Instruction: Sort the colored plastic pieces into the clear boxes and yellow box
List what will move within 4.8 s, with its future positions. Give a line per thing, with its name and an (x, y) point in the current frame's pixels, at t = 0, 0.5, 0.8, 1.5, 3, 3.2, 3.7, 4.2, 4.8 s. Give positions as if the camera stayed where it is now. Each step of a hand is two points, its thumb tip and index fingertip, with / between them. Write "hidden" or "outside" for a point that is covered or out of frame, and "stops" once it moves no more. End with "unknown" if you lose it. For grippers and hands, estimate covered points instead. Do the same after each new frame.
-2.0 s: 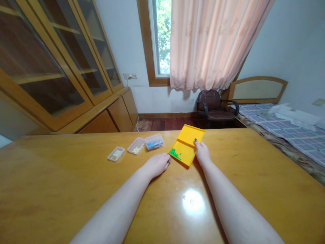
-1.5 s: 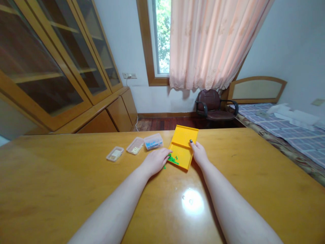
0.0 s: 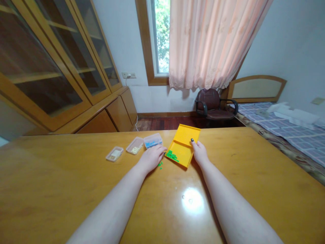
small green plastic pieces: (160, 165) (160, 165) (160, 165) (160, 165) hidden (172, 155) stops
left hand: (164, 154)/(168, 151) (162, 156)/(163, 157) (162, 155)/(160, 156) (163, 156)/(159, 158) (166, 158)/(165, 161) (169, 154)/(170, 150) (163, 161)/(158, 160) (159, 160)/(158, 161) (166, 152)/(166, 144)

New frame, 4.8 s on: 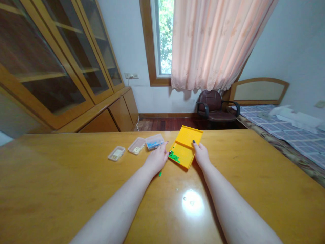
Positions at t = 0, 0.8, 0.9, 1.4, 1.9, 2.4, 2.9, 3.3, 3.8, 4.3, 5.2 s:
yellow hinged box: (185, 147) (184, 147) (184, 147) (184, 147) (184, 148) (185, 145) (180, 145) (177, 151) (189, 142) (184, 148) (183, 147)
small green plastic pieces: (174, 157) (173, 157) (173, 157) (173, 156) (174, 158) (173, 152) (170, 150) hidden hidden hidden (187, 150)
right hand: (193, 142)/(190, 143) (193, 141)/(190, 143) (193, 141)/(190, 143) (193, 141)/(190, 143) (192, 142)/(189, 143) (194, 141)/(192, 141) (193, 140)/(185, 140) (185, 147)/(184, 145) (196, 140)/(197, 139) (192, 141)/(192, 141) (188, 144)/(187, 143)

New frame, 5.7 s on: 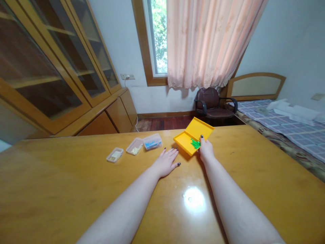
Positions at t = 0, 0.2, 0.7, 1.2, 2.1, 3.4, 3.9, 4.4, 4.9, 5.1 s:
yellow hinged box: (193, 137) (193, 137) (188, 140) (180, 144) (176, 149) (172, 151) (170, 148) (169, 153) stops
clear box with blue pieces: (152, 141) (152, 141) (152, 141) (152, 141) (152, 141) (152, 141) (152, 141) (153, 137) (170, 147) (170, 150)
small green plastic pieces: (196, 144) (195, 144) (192, 146) (186, 151) hidden hidden hidden hidden hidden hidden
left hand: (179, 164)/(180, 152) (177, 161)/(178, 154) (168, 156)/(168, 157) (171, 153)/(169, 141) (172, 156)/(167, 140) (174, 160)/(174, 149) (152, 144)/(146, 134) (153, 142)/(148, 133) (168, 155)/(166, 141) (162, 149)/(159, 137)
right hand: (201, 135)/(198, 139) (201, 135)/(198, 140) (198, 136)/(194, 139) (189, 139)/(185, 141) (186, 143)/(184, 141) (177, 166)/(176, 146) (180, 155)/(178, 145) (180, 151)/(179, 143) (180, 152)/(182, 137) (180, 152)/(177, 142)

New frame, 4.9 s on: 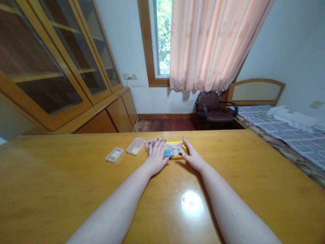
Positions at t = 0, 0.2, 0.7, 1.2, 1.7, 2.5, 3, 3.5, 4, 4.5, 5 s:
clear box with dark pieces: (150, 144) (152, 144) (155, 144) (165, 143) (172, 147) (174, 147) stops
clear box with cream pieces: (136, 146) (136, 146) (136, 146) (136, 146) (136, 146) (136, 146) (136, 146) (136, 146) (138, 144) (154, 135) (175, 143)
left hand: (169, 157)/(167, 142) (162, 150)/(159, 138) (155, 148)/(149, 140) (165, 149)/(160, 138) (169, 154)/(169, 142) (169, 154)/(169, 141) (169, 155)/(169, 141) (168, 155)/(165, 139) (145, 148)/(142, 141) (156, 142)/(152, 133) (165, 149)/(169, 138)
right hand: (181, 154)/(183, 139) (180, 155)/(178, 144) (180, 154)/(180, 142) stops

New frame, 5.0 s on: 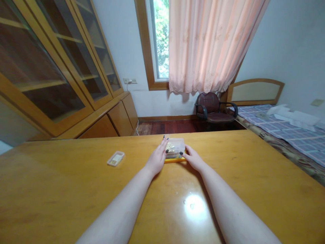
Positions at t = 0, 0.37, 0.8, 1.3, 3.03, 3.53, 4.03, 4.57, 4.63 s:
clear box with blue pieces: (175, 156) (175, 156) (175, 156) (175, 156) (174, 156) (174, 156) (175, 156) (178, 152) (180, 150)
clear box with dark pieces: (175, 152) (175, 152) (175, 152) (175, 152) (174, 152) (174, 152) (175, 152) (179, 148) (180, 147)
clear box with cream pieces: (175, 146) (176, 146) (176, 146) (176, 146) (174, 148) (175, 147) (176, 147) (180, 143) (182, 142)
small clear box with pale pieces: (116, 159) (116, 159) (123, 158) (170, 137) (173, 141) (174, 140) (173, 140) (178, 136) (180, 136)
left hand: (165, 152)/(169, 140) (157, 147)/(155, 137) (137, 152)/(134, 146) (173, 141)/(173, 129) (159, 141)/(163, 135) (166, 147)/(164, 135) (163, 144)/(162, 135) (157, 141)/(158, 135) (157, 141)/(158, 134)

